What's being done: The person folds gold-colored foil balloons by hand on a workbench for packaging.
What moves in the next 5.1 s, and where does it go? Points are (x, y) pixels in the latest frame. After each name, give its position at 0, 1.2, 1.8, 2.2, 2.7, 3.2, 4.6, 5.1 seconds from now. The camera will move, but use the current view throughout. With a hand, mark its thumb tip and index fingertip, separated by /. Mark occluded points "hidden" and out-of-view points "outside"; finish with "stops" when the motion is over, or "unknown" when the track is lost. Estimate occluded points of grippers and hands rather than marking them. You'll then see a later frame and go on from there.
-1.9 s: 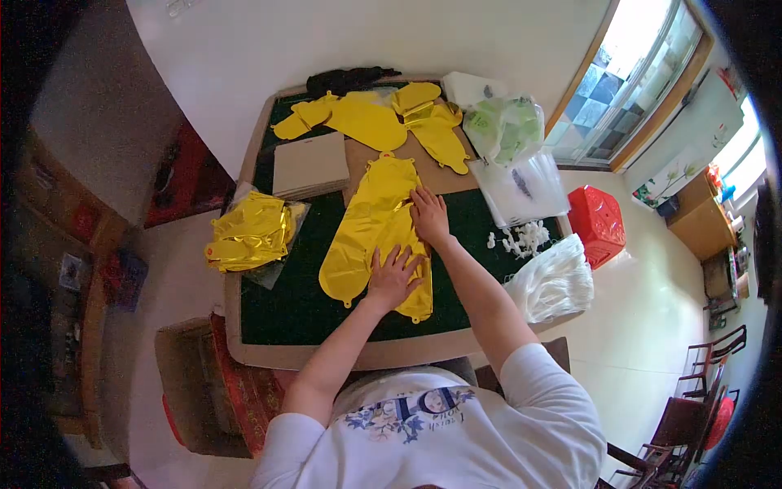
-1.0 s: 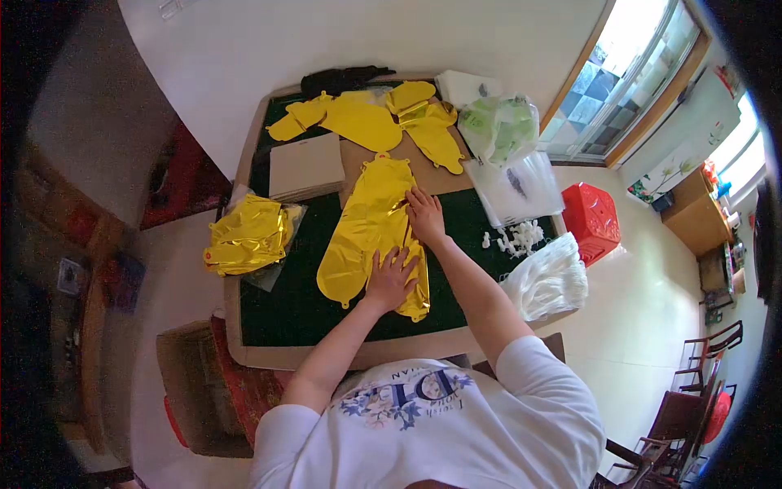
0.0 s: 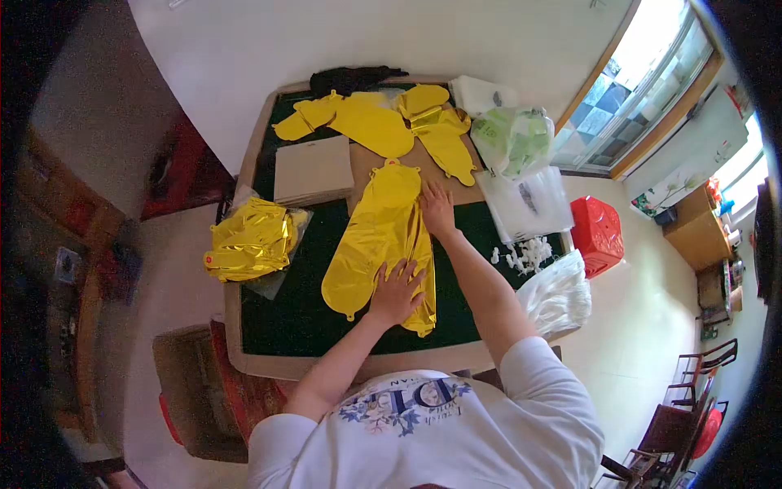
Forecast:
right hand: (423, 201)/(424, 184) (436, 298)/(444, 268) (437, 297)/(437, 270) (430, 249)/(429, 231) unknown

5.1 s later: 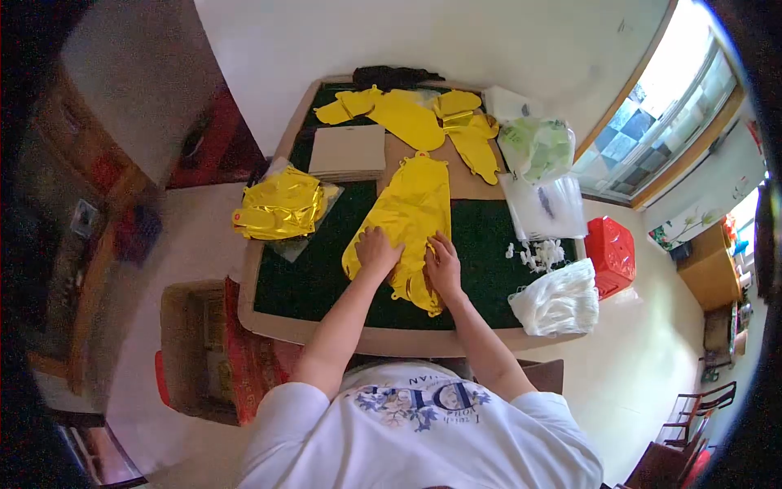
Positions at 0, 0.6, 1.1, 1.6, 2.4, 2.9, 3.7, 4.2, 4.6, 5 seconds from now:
left hand: (397, 244)/(380, 235) (403, 235)/(388, 229) (413, 225)/(400, 232) (410, 229)/(397, 227) (422, 249)/(423, 228) (422, 251)/(418, 231) (403, 242)/(397, 221) (399, 275)/(382, 272) (415, 277)/(401, 273) (411, 282)/(417, 270)

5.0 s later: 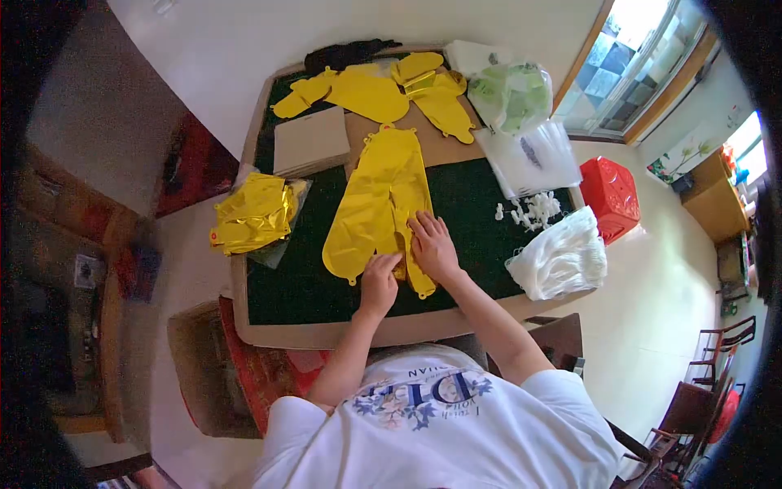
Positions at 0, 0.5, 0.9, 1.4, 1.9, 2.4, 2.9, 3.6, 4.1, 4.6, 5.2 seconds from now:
left hand: (394, 266)/(399, 253) (414, 272)/(406, 253) (414, 275)/(410, 254) (414, 276)/(411, 255) (333, 256)/(315, 249) (399, 233)/(390, 232) (357, 180)/(347, 187) (364, 162)/(353, 167) (363, 161)/(356, 159) (358, 166)/(351, 164) (361, 168)/(362, 173)

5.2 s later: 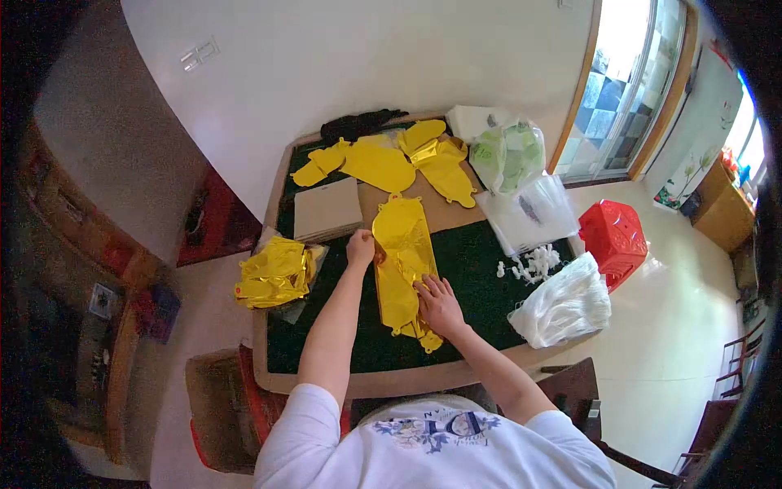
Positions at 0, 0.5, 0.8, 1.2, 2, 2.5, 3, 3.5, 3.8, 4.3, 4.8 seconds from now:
left hand: (373, 235)/(374, 240) (408, 324)/(403, 302) (407, 317)/(403, 300) (404, 306)/(400, 300) (389, 255)/(385, 240) (398, 258)/(391, 243) (395, 255)/(387, 242) (396, 313)/(392, 297) (408, 317)/(402, 299) (423, 329)/(415, 306) (424, 331)/(418, 306)

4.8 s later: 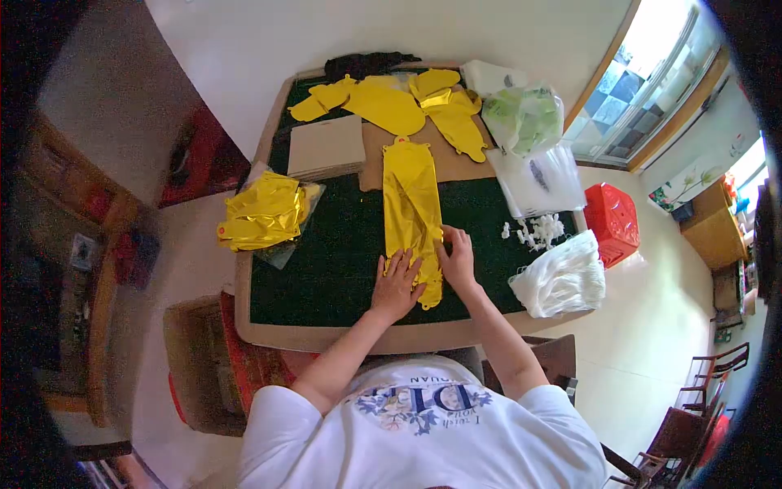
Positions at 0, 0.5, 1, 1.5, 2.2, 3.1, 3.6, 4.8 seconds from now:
left hand: (423, 286)/(419, 259) (422, 284)/(417, 256) (422, 285)/(416, 260) (422, 284)/(415, 259) (396, 199)/(391, 180) (387, 181)/(378, 164) (377, 154)/(374, 154) (378, 156)/(373, 157)
right hand: (440, 240)/(445, 226) (438, 249)/(438, 233) (439, 250)/(437, 235) (425, 251)/(423, 233) stops

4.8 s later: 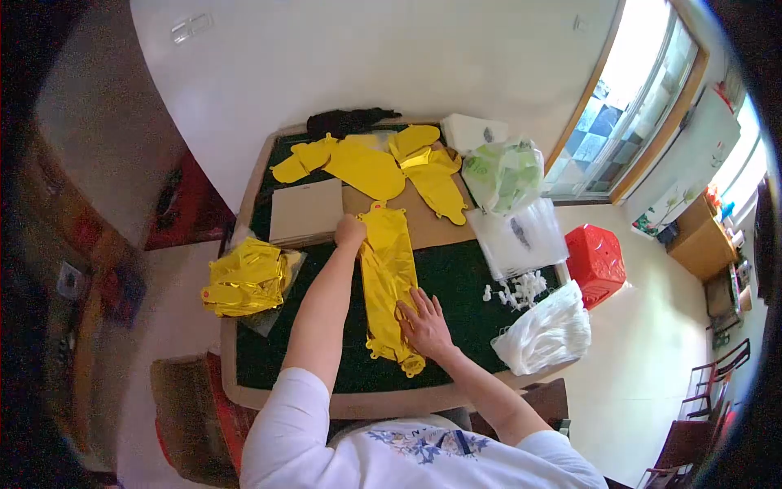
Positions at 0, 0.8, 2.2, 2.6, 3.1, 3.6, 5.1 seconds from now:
left hand: (359, 222)/(354, 222) (364, 249)/(360, 239) (366, 257)/(359, 237) (365, 289)/(360, 272) unknown

